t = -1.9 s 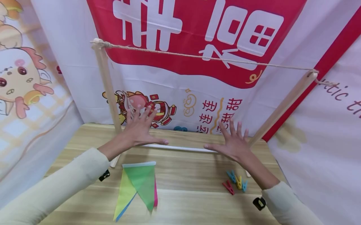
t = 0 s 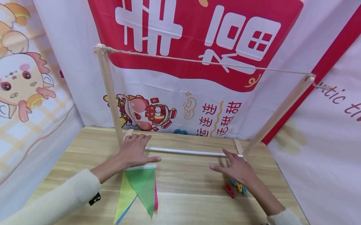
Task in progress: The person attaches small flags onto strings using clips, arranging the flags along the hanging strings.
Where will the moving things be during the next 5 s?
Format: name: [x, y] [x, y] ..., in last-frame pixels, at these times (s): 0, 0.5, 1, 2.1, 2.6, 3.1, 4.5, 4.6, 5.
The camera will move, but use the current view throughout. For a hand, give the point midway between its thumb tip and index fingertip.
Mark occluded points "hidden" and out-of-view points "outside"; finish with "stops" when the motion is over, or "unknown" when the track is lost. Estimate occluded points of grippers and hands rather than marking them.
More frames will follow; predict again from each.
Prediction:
green triangular flag: [144, 184] [144, 184] [144, 184] [144, 184] [142, 186] [142, 183] [151, 160] [151, 159] [152, 151]
blue clothespin: [233, 182] [233, 182] [233, 182] [233, 182] [231, 175] [230, 169] [223, 155] [222, 155] [218, 149]
left hand: [153, 147] [149, 154] [145, 160] [134, 170] [134, 168] [136, 164] [141, 146] [141, 145] [143, 136]
right hand: [215, 156] [218, 160] [221, 164] [226, 176] [225, 174] [222, 165] [217, 150] [216, 150] [213, 144]

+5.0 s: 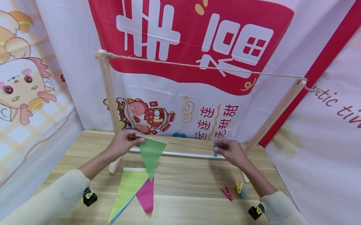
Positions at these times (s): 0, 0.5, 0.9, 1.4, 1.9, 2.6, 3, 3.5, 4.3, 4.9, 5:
green triangular flag: [151, 153] [155, 140] [156, 130] [155, 123] [152, 117] [153, 109] [152, 104] [150, 99] [148, 90] [148, 86] [148, 86]
blue clothespin: [215, 150] [213, 140] [209, 130] [205, 121] [200, 114] [195, 105] [188, 99] [183, 89] [176, 75] [171, 67] [168, 66]
left hand: [142, 138] [144, 126] [143, 117] [140, 108] [137, 100] [136, 92] [134, 87] [132, 83] [128, 72] [127, 67] [127, 65]
right hand: [210, 146] [209, 136] [204, 128] [199, 119] [195, 111] [189, 102] [182, 94] [177, 84] [169, 69] [164, 60] [162, 59]

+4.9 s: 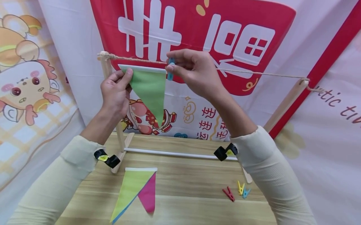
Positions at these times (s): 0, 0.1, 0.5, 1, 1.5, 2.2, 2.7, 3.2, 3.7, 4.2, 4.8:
blue clothespin: [171, 69] [169, 68] [162, 62] [155, 53] [148, 50] [144, 54] [141, 56] stops
right hand: [164, 62] [162, 61] [156, 55] [149, 45] [144, 39] [139, 41] [134, 46] [132, 49] [134, 47] [140, 48] [150, 48]

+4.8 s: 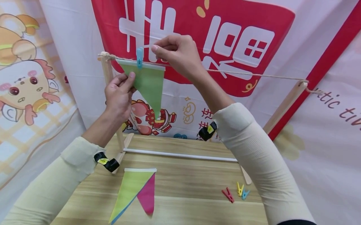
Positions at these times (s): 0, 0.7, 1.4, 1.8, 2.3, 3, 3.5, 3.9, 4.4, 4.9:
left hand: [130, 71] [135, 79] [142, 90] [143, 94] [145, 100] [147, 110] [147, 118] [148, 125] [148, 131] [148, 139]
right hand: [151, 48] [155, 57] [168, 75] [175, 87] [189, 100] [203, 118] [209, 130] [211, 139] [212, 149] [214, 161]

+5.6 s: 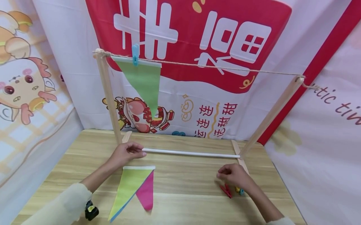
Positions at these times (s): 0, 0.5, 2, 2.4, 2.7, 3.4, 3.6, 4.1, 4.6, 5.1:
yellow triangular flag: [130, 183] [130, 183] [131, 180] [131, 180] [131, 180] [131, 179] [131, 179] [131, 179] [132, 178] [137, 177]
red clothespin: [226, 191] [226, 191] [226, 191] [227, 191] [227, 190] [224, 186] [222, 183] [222, 182] [222, 180] [219, 176]
left hand: [142, 151] [140, 163] [135, 165] [136, 165] [136, 164] [136, 163] [136, 163] [136, 163] [136, 163] [139, 162]
right hand: [215, 175] [216, 179] [217, 183] [219, 185] [220, 185] [216, 181] [215, 180] [215, 177] [215, 173] [213, 168]

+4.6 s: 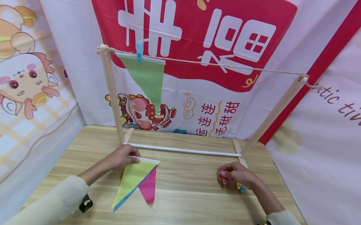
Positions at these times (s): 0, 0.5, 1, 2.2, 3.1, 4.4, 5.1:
yellow triangular flag: [134, 175] [139, 173] [144, 167] [161, 140] [169, 134] [175, 115] [176, 107]
red clothespin: [223, 178] [221, 174] [217, 167] [215, 147] [215, 132] [214, 112] [213, 107]
left hand: [138, 160] [141, 159] [144, 155] [157, 133] [163, 126] [168, 105] [169, 96]
right hand: [216, 171] [215, 167] [213, 162] [211, 142] [212, 128] [210, 106] [211, 102]

